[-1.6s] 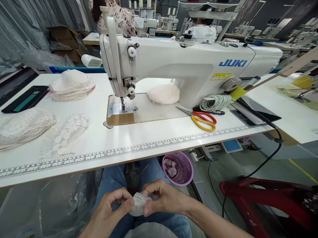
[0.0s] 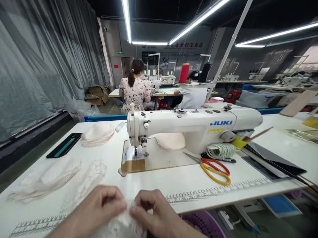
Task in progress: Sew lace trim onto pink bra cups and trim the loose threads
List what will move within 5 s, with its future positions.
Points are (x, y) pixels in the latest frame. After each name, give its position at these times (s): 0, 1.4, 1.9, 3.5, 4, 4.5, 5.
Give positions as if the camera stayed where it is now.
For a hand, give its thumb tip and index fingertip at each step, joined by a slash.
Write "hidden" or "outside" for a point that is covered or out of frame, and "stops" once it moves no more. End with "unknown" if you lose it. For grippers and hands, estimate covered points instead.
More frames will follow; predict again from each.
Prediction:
pale pink lace-trimmed bra cup: (124, 223) (132, 158) (133, 161) hidden hidden hidden hidden
pale pink lace bra cup with mesh: (87, 183) (87, 183) (87, 183) (87, 183) (106, 183) outside outside
right hand: (131, 210)/(139, 218) (136, 173)/(136, 162) (137, 170)/(137, 162) unknown

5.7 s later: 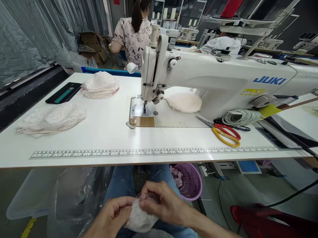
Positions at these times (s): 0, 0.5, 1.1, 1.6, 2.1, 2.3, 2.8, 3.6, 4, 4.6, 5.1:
pale pink lace bra cup with mesh: (140, 217) (136, 214) (129, 225) (133, 225) (135, 222) (134, 222) (135, 223) (138, 216) (138, 217) (138, 222) (136, 217)
left hand: (139, 203)/(145, 205) (134, 207)/(131, 214) (129, 214)/(130, 221) (135, 217)/(132, 229) (130, 215)/(130, 229) (130, 212)/(129, 226) (130, 221)/(127, 232) (134, 217)/(131, 225) (133, 209)/(132, 221) (138, 213)/(137, 224) (134, 211)/(134, 218)
right hand: (140, 203)/(142, 203) (140, 206)/(141, 201) outside/(132, 208) (143, 231)/(142, 222) (141, 215)/(142, 219) (143, 220)/(143, 220) (142, 223)/(141, 220) (141, 219)/(146, 215) (142, 215)/(148, 215) (138, 217)/(140, 215) (146, 220)/(146, 218)

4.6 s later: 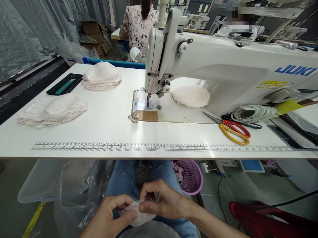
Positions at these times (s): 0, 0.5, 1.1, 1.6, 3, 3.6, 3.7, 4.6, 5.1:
pale pink lace bra cup with mesh: (139, 214) (138, 209) (137, 207) (136, 188) (145, 199) (142, 203) (142, 206) (138, 211) (137, 210)
left hand: (139, 207)/(138, 216) (136, 204)/(135, 210) (133, 208)/(127, 217) (134, 189)/(135, 197) (134, 203)/(131, 209) (135, 208)/(136, 208) (136, 208)/(137, 212) (127, 220)/(132, 223) (132, 224)/(130, 225)
right hand: (139, 210)/(141, 208) (148, 215)/(148, 211) (147, 213)/(149, 208) (136, 195)/(137, 194) (146, 201)/(148, 200) (143, 199)/(143, 201) (144, 202)/(143, 202) (146, 204)/(147, 201) (138, 213)/(141, 208)

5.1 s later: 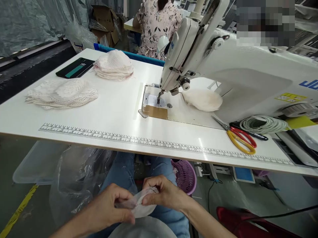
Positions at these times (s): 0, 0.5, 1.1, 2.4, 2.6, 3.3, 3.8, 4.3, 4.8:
pale pink lace bra cup with mesh: (141, 204) (139, 208) (136, 205) (137, 203) (138, 203) (138, 198) (137, 199) (138, 200) (137, 204)
left hand: (135, 216)/(133, 217) (132, 216)/(130, 221) (134, 207)/(130, 215) (137, 208)/(134, 211) (137, 202)/(133, 209) (136, 198)/(134, 204) (134, 202)/(139, 195) (134, 201)/(138, 200) (135, 202)/(133, 211)
right hand: (143, 207)/(144, 202) (145, 214)/(145, 205) (143, 210)/(148, 205) (139, 204)/(142, 204) (138, 213)/(142, 201) (140, 215)/(142, 196) (139, 202)/(143, 197) (140, 203)/(143, 199) (140, 203)/(145, 201)

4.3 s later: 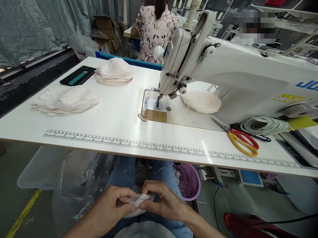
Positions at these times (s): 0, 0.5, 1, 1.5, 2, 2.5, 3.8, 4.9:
left hand: (134, 206)/(139, 204) (136, 207)/(133, 216) (137, 206)/(136, 210) (139, 205)/(134, 212) (140, 203)/(135, 209) (139, 200)/(134, 207) (142, 204)/(137, 208) (142, 201)/(136, 206)
right hand: (140, 208)/(144, 204) (140, 208)/(145, 206) (137, 204)/(144, 204) (144, 212)/(146, 205) (146, 219)/(147, 195) (145, 216)/(147, 197) (143, 205)/(146, 197) (141, 210)/(148, 200)

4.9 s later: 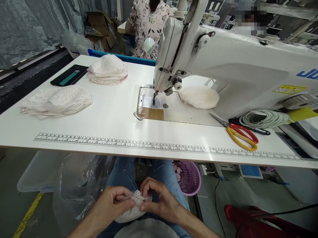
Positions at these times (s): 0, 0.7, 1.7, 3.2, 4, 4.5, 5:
left hand: (139, 201)/(134, 206) (139, 208)/(135, 207) (129, 216)/(133, 218) (129, 217)/(130, 220) (133, 211)/(130, 218) (135, 209)/(133, 217) (135, 207)/(135, 211)
right hand: (138, 211)/(146, 200) (136, 205)/(140, 197) (138, 208)/(142, 203) (137, 211)/(140, 208) (135, 212)/(142, 209) (134, 212)/(142, 209) (136, 208)/(142, 207)

